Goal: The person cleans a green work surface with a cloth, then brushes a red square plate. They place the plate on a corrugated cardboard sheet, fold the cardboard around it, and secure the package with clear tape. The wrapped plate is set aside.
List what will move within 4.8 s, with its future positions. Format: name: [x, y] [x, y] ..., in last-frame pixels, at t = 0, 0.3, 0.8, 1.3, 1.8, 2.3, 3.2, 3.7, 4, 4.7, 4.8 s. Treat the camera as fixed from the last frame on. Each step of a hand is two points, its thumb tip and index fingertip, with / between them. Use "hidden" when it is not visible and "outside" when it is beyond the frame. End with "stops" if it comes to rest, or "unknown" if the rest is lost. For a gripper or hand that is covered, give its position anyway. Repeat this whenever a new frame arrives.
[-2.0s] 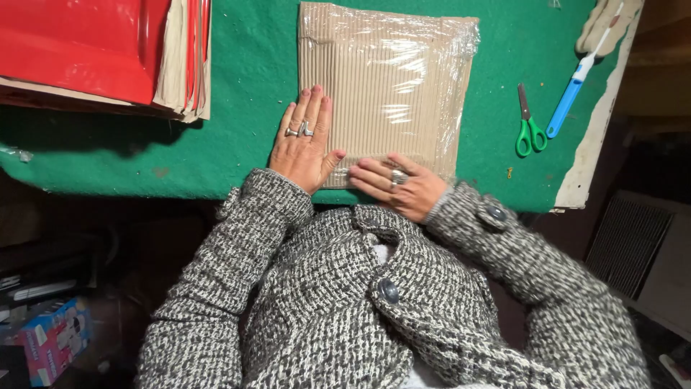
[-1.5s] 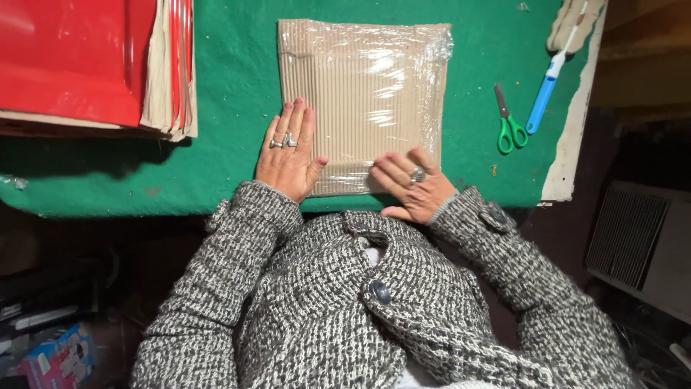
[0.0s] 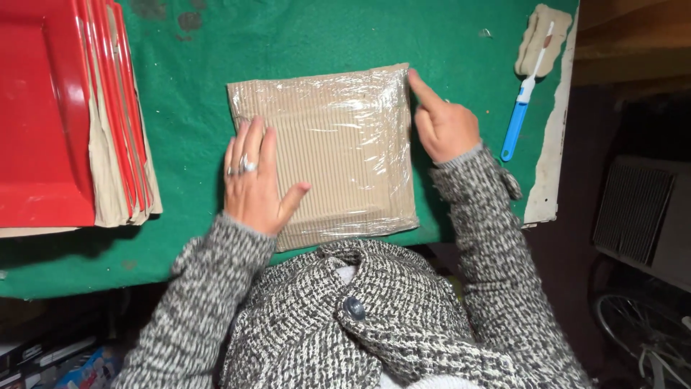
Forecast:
plastic-wrapped red plate with cardboard backing: [326, 158] [326, 158] [326, 158] [326, 158] [314, 146] [316, 121] [343, 131] [304, 122] [300, 129] [184, 197] [184, 197]
left hand: [309, 184]/[267, 127] [315, 154]/[266, 95] [315, 148]/[265, 92] [296, 146]/[237, 89] [254, 153]/[215, 116] [228, 63]/[247, 75] [218, 143]/[185, 117] [218, 149]/[217, 158] [219, 165]/[222, 163] unknown
right hand: [421, 110]/[412, 71] [407, 141]/[399, 99] [397, 134]/[390, 90] [364, 126]/[394, 60] [413, 131]/[423, 91] [420, 83]/[414, 83] [409, 114]/[430, 94] [382, 117]/[389, 115] [389, 127]/[380, 123] [289, 93]/[259, 80] [225, 102]/[184, 86]

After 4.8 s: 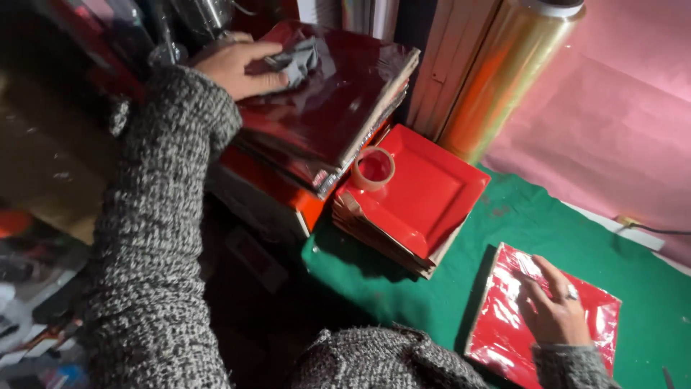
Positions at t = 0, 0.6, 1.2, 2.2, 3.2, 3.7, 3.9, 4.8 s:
plastic-wrapped red plate with cardboard backing: [545, 319] [545, 319] [527, 332] [354, 34] [275, 45] hidden hidden hidden
grey and pink cleaning cloth: [294, 63] [435, 312] [463, 258] [452, 226] [452, 226] [465, 259] [438, 270] [535, 282]
left hand: [284, 82]/[274, 41] [410, 294]/[416, 273] [476, 313]/[460, 298] outside [193, 57]/[201, 49] [431, 274]/[433, 256] [439, 292]/[440, 278] outside/[504, 377]
right hand: [524, 293]/[517, 275] [525, 302]/[533, 284] [581, 378]/[585, 367] [489, 73]/[493, 28] [395, 78]/[433, 23] [447, 289]/[463, 255] [439, 306]/[441, 286] outside

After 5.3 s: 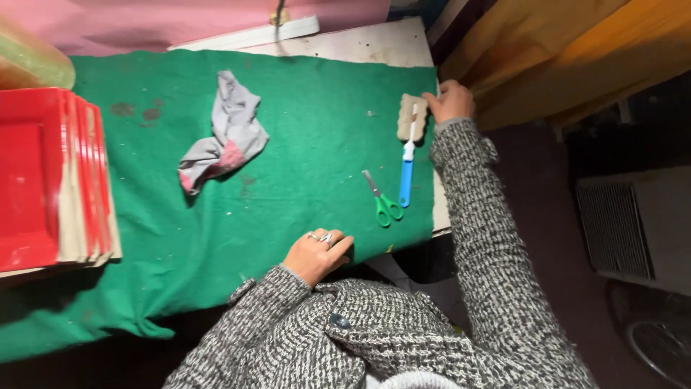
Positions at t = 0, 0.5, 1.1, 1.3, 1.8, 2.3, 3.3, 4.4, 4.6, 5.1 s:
green-handled scissors: [382, 202] [380, 209] hidden hidden hidden outside stops
sponge brush with blue handle: [409, 149] [404, 153] [314, 172] [182, 212] outside stops
green felt table cover: [221, 184] [204, 193] [204, 193] [204, 193] [204, 193] [229, 189] [257, 186] [165, 236] stops
left hand: [345, 259]/[348, 239] [386, 207]/[371, 189] [343, 219]/[342, 209] [225, 213]/[226, 205] [17, 221]/outside [392, 249]/[389, 240] [434, 214]/[435, 208] [263, 262]/[240, 238] [183, 276]/[145, 258] [224, 286]/[186, 250]
right hand: [426, 96]/[440, 90] [403, 114]/[421, 102] [333, 157]/[344, 129] [236, 181]/[239, 156] [152, 193]/[125, 149] [422, 101]/[444, 93] [424, 57]/[435, 52] [311, 185]/[301, 150] [220, 327]/[188, 280] [467, 181]/[488, 167]

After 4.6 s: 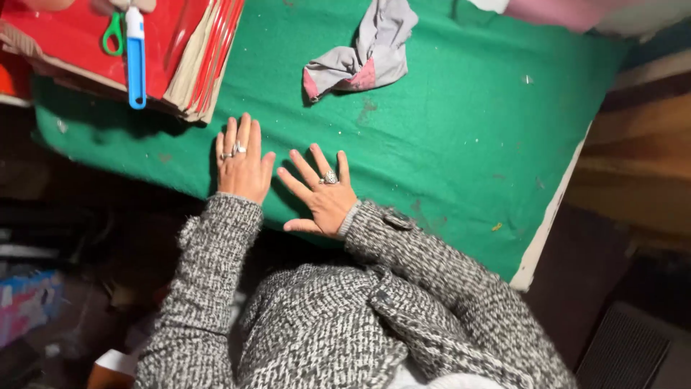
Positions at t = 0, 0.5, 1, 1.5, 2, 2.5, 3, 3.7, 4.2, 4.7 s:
grey and pink cleaning cloth: [365, 54] [365, 54] [418, 48] [357, 180] [329, 110] [575, 156] [380, 76] [540, 22] [684, 139] [494, 69]
left hand: [276, 160]/[256, 125] [310, 191]/[297, 139] [392, 97]/[401, 84] [364, 192]/[369, 166] [305, 166]/[307, 137] [313, 177]/[305, 136] [351, 77]/[349, 48] [379, 43]/[367, 2] [386, 12]/outside [382, 9]/outside
right hand: [292, 224]/[291, 166] [571, 228]/[600, 227] [411, 87]/[459, 53] [357, 170]/[374, 134] [322, 134]/[325, 106] [579, 163]/[572, 172] [353, 110]/[359, 75] [516, 54]/[514, 37] [663, 117]/[661, 125] [484, 96]/[474, 70]

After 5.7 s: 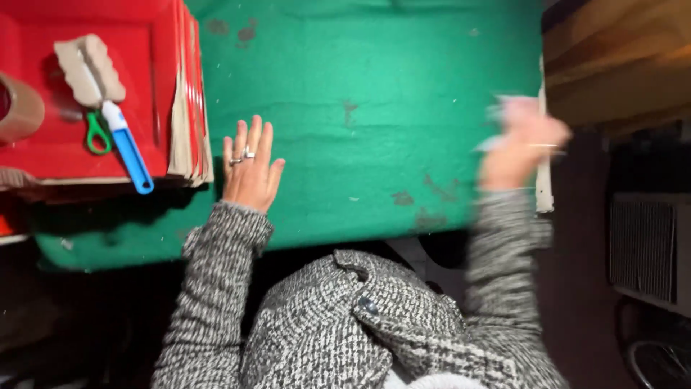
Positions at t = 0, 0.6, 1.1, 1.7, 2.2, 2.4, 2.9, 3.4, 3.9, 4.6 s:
grey and pink cleaning cloth: [512, 117] [587, 173] [498, 150] [424, 136] [379, 149] [86, 253] outside outside outside outside
sponge brush with blue handle: [112, 115] [112, 115] [112, 115] [112, 115] [112, 115] [112, 115] [112, 115] [112, 115] [40, 105] [226, 76]
roll of packing tape: [13, 108] [13, 108] [13, 108] [13, 108] [13, 108] [13, 108] [13, 108] [13, 108] [13, 108] outside
left hand: [282, 159]/[265, 122] [270, 170]/[253, 138] [269, 174]/[252, 142] [327, 182]/[327, 180] [48, 251]/[39, 257] [24, 255]/[14, 277] [39, 263]/[35, 261] outside [57, 205]/[32, 195] [29, 100]/[34, 75]
right hand: [493, 124]/[493, 113] [559, 145]/[567, 144] [496, 149]/[491, 154] [441, 145]/[433, 118] [410, 137]/[399, 123] [227, 192]/[229, 182] [86, 291]/[41, 303] [72, 266]/[10, 253] [122, 140]/[139, 125] [256, 71]/[271, 57]

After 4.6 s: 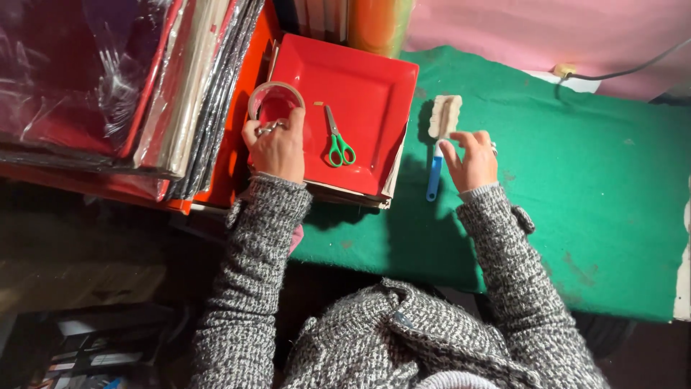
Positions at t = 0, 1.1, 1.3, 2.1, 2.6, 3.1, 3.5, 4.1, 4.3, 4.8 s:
green-handled scissors: [338, 142] [338, 142] [338, 142] [387, 151] [470, 196] [482, 220] [409, 242] [380, 239] [375, 239] [363, 149]
roll of packing tape: [276, 109] [280, 112] [276, 113] [275, 112] [287, 121] stops
red square plate with paper liner: [338, 113] [342, 113] [339, 113] [431, 142] [509, 187] [510, 216] [518, 215] [530, 214] stops
left hand: [286, 128]/[296, 114] [298, 136]/[293, 126] [295, 135]/[290, 125] [290, 132]/[285, 122] [379, 168]/[372, 156] [444, 233]/[428, 211] [384, 205]/[378, 196] [360, 249]/[356, 228] [359, 253]/[359, 235] [338, 164]/[330, 147]
right hand: [439, 147]/[452, 140] [411, 124]/[407, 127] [392, 130]/[387, 123] [473, 178]/[478, 140] [539, 232]/[547, 192] [539, 250]/[545, 219] [553, 240]/[550, 219] [593, 232]/[603, 216] [537, 226]/[546, 200] [412, 201]/[417, 182]

